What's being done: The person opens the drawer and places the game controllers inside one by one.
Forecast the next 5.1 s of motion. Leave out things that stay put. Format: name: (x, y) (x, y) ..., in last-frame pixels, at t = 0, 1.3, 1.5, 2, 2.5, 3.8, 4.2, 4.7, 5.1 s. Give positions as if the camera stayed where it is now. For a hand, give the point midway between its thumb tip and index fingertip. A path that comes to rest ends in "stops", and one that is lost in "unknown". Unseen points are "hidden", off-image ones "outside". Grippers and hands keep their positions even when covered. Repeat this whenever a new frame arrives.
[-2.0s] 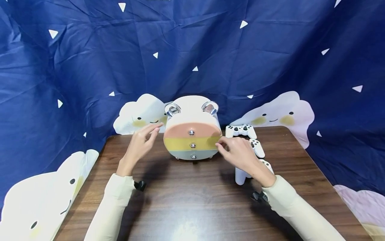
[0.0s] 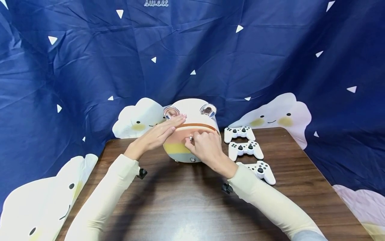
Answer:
pink drawer: (190, 136) (192, 161) stops
right hand: (197, 140) (203, 170) (203, 172) (200, 174) (200, 174) (248, 159) (253, 164) (251, 172) (251, 173)

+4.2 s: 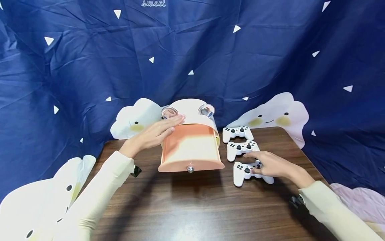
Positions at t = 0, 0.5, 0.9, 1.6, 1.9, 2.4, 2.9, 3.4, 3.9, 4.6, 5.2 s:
white game controller: (253, 171) (253, 171) (252, 171) (254, 166) (254, 154) (247, 138) (230, 129) (214, 124) (203, 126) (195, 140) (194, 143)
right hand: (251, 164) (249, 171) (250, 172) (251, 168) (251, 156) (243, 140) (227, 132) (217, 130) (207, 131) (196, 144) (194, 146)

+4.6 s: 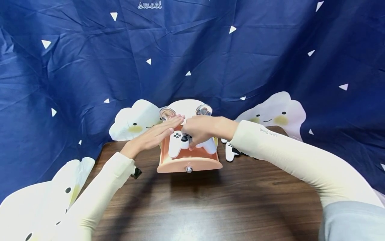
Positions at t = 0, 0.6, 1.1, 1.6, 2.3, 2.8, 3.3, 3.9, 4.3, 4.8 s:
right hand: (194, 144) (192, 146) (192, 146) (190, 144) (200, 133) (207, 143) (202, 172) (195, 176) (193, 174) (194, 166)

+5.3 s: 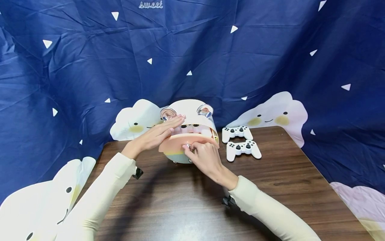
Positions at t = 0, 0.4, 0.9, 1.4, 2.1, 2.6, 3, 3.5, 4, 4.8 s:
pink drawer: (188, 143) (188, 136) stops
yellow drawer: (182, 153) (182, 153) (182, 153) (182, 153) (182, 153) (189, 147) (189, 147) (189, 149) (190, 155) (191, 168)
right hand: (193, 151) (193, 143) (194, 140) (193, 141) (197, 149) (195, 153) (195, 151) (196, 153) (196, 162) (197, 178)

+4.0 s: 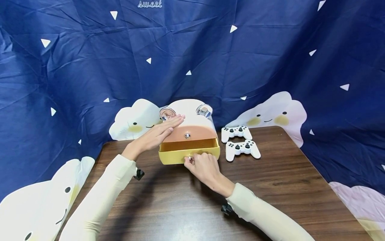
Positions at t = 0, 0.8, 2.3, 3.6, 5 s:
yellow drawer: (189, 155) (190, 167) stops
right hand: (195, 162) (196, 178) (207, 173) (245, 133) (243, 151)

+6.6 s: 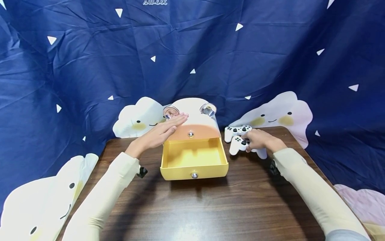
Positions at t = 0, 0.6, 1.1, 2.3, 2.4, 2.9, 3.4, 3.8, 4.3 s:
white game controller: (248, 143) (252, 134) (254, 129) (238, 125) (235, 126) (219, 129) (209, 135) (202, 141) (197, 149)
right hand: (248, 146) (251, 136) (253, 133) (243, 130) (240, 131) (223, 135) (213, 139) (205, 146) (201, 153)

